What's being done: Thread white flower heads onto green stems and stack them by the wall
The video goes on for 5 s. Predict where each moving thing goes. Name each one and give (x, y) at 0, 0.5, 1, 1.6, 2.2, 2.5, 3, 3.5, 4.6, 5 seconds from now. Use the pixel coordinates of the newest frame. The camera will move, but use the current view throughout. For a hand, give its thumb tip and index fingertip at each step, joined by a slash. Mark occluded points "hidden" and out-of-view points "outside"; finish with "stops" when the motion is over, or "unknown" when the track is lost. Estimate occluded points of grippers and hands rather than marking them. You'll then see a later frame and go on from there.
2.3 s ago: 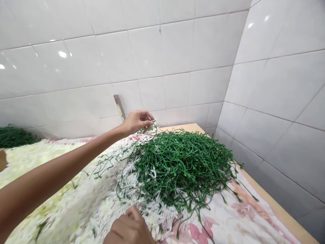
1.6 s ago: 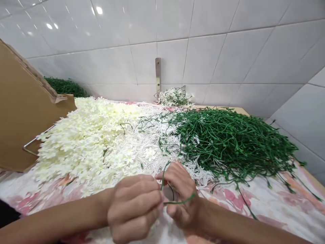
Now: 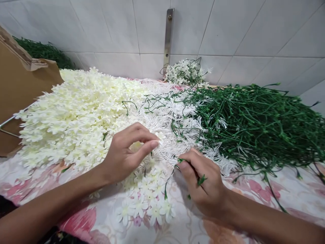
branched green stem: (187, 171) (184, 166) (183, 163) (181, 165) (180, 172) (184, 167) (189, 166) (181, 165) stops
white flower head: (159, 142) (171, 168) (170, 165) (171, 159) (167, 168) (169, 165) (161, 148) (160, 144) (168, 157) (165, 154)
left hand: (157, 141)/(159, 144) (171, 166)/(172, 168) (168, 163)/(169, 164) (167, 160)/(170, 160) (168, 166)/(167, 171) (165, 163)/(169, 168) (166, 151)/(164, 152) (165, 144)/(158, 146) (165, 155)/(165, 158) (162, 154)/(164, 159)
right hand: (183, 159)/(178, 169) (176, 159)/(172, 160) (174, 157)/(174, 163) (175, 160)/(171, 164) (171, 164)/(172, 173) (170, 164)/(175, 167) (183, 155)/(188, 165) (173, 159)/(173, 167) (172, 158)/(169, 163) (171, 159)/(171, 166)

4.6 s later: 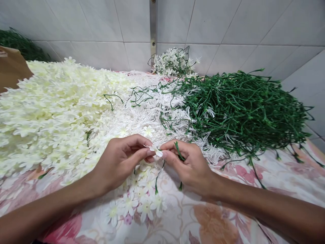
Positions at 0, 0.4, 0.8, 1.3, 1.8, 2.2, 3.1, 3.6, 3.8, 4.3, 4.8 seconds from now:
right hand: (161, 152)/(158, 157) (160, 152)/(160, 160) (161, 152)/(169, 164) (160, 156)/(177, 165) (159, 155)/(175, 165) (161, 155)/(176, 165) (162, 156)/(177, 165) (160, 155)/(173, 165) (160, 153)/(160, 162) stops

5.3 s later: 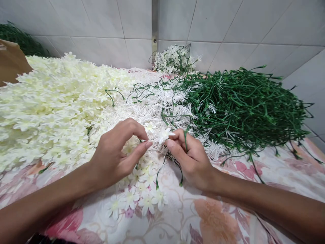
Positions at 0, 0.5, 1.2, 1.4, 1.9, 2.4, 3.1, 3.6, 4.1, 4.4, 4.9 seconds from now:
branched green stem: (175, 152) (177, 152) (165, 166) (164, 166) (175, 150) stops
white flower head: (166, 136) (173, 129) (148, 162) (148, 166) (171, 125) (166, 135) (166, 133) (167, 134) (162, 134) (159, 140) (166, 130)
white flower head: hidden hidden hidden hidden hidden (157, 148) (157, 146) (157, 144) (154, 142) (152, 144) (153, 140)
left hand: (150, 142)/(150, 142) (154, 151)/(155, 156) (140, 135)/(140, 139) (140, 133)/(139, 137) (148, 142)/(149, 146) (152, 143)/(151, 151) (151, 143)/(152, 148) (153, 145)/(155, 149) (156, 146)/(156, 139) (160, 150)/(159, 143) (154, 141)/(155, 144)
right hand: (167, 140)/(169, 148) (172, 137)/(175, 145) (155, 164)/(158, 169) (156, 163)/(159, 171) (166, 135)/(173, 145) (154, 146)/(168, 155) (155, 146)/(167, 156) (158, 144)/(174, 152) (161, 143)/(167, 152) (158, 148)/(161, 153) (163, 140)/(167, 148)

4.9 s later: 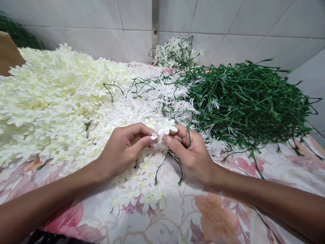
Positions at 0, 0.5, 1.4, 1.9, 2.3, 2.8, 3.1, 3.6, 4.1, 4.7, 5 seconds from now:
branched green stem: (174, 146) (173, 155) (168, 153) stops
white flower head: (167, 126) (151, 168) (157, 163) hidden hidden hidden hidden hidden hidden hidden hidden
white flower head: (154, 136) (147, 127) (152, 135) (154, 139) (154, 143) (155, 146) (156, 148) (156, 143) stops
left hand: (155, 138)/(156, 140) (150, 126)/(147, 130) (155, 138)/(155, 139) (150, 138)/(153, 140) (149, 139)/(151, 143) (150, 144)/(151, 150) (151, 145)/(151, 152) (153, 140)/(153, 146) stops
right hand: (165, 136)/(169, 144) (174, 137)/(170, 161) (158, 145)/(159, 154) (157, 146)/(160, 154) (159, 145)/(160, 152) (161, 148)/(156, 151) (161, 147)/(157, 152) (162, 145)/(158, 150) (161, 145)/(157, 149) (164, 146)/(161, 149) (162, 146)/(163, 157)

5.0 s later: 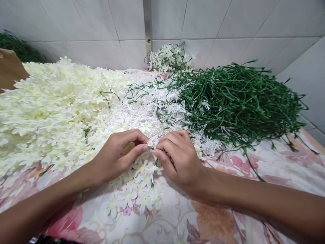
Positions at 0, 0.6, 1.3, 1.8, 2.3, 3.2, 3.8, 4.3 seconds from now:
white flower head: hidden (159, 174) (146, 166) (148, 167) (148, 167) (149, 169) (147, 170) (168, 177)
left hand: (147, 144)/(148, 148) (146, 145)/(146, 149) (144, 141)/(147, 146) (148, 145)/(151, 142) (144, 143)/(147, 147) (144, 145)/(147, 150) (150, 146)/(148, 148) (145, 143)/(147, 147)
right hand: (155, 147)/(157, 158) (157, 151)/(156, 159) (155, 147)/(153, 153) (156, 148)/(153, 154) (157, 147)/(153, 152) (156, 148)/(156, 156) (154, 149)/(153, 156) (156, 148)/(156, 157)

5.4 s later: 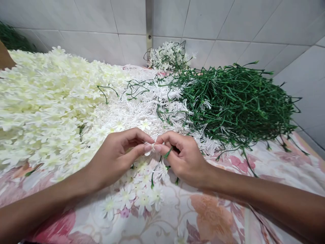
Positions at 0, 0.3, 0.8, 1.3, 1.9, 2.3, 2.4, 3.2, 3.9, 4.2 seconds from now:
branched green stem: (166, 155) (165, 155) (162, 158) (162, 160) (161, 163) (161, 164) (162, 164) (163, 166) (162, 164) (162, 163)
white flower head: (160, 169) (160, 169) (154, 166) (138, 177) (136, 182) (136, 185) (137, 186) (139, 190) (136, 187) (144, 190)
white flower head: (151, 148) (152, 147) (143, 139) (151, 147) stops
left hand: (153, 145)/(155, 146) (153, 145)/(153, 143) (146, 136)/(148, 135) (149, 144)/(151, 144) (148, 145)/(149, 141) (146, 147)/(148, 143) (147, 147)/(147, 143) (150, 149)/(146, 143) (146, 145)/(146, 139) (148, 149)/(144, 140)
right hand: (157, 146)/(156, 151) (157, 145)/(158, 149) (157, 142)/(157, 151) (158, 139)/(168, 157) (156, 141)/(165, 161) (153, 143)/(168, 161) (153, 144)/(169, 161) (154, 144)/(171, 161) (154, 144)/(170, 160) (155, 142)/(168, 159)

